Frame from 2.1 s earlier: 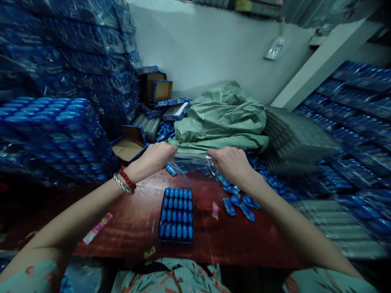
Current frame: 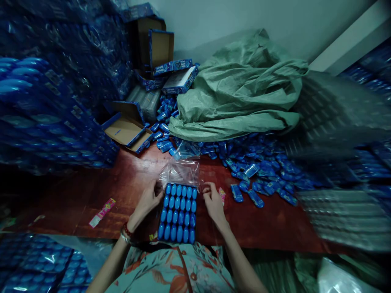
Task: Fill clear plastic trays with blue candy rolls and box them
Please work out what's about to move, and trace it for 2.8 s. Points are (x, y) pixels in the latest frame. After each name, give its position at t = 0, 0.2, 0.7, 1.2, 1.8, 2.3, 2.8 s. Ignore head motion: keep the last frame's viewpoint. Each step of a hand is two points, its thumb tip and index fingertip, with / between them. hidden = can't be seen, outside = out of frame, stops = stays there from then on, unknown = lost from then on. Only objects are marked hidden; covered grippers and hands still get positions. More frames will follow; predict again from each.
box of blue candies: (178, 212) (178, 212) (178, 212) (173, 215) (174, 165) (174, 167) (179, 166)
clear plastic bag: (181, 169) (182, 169) (183, 188) (174, 206) (174, 158) (174, 160) (178, 160)
left hand: (165, 189)/(163, 187) (166, 184)/(164, 188) (150, 227)/(158, 226) (147, 254)/(156, 251) (148, 139)/(144, 138) (162, 131)/(153, 120) (160, 119)/(165, 118)
right hand: (204, 191)/(202, 187) (196, 183)/(197, 185) (205, 231)/(195, 227) (198, 245)/(200, 255) (207, 139)/(212, 144) (203, 131)/(210, 134) (216, 115)/(223, 109)

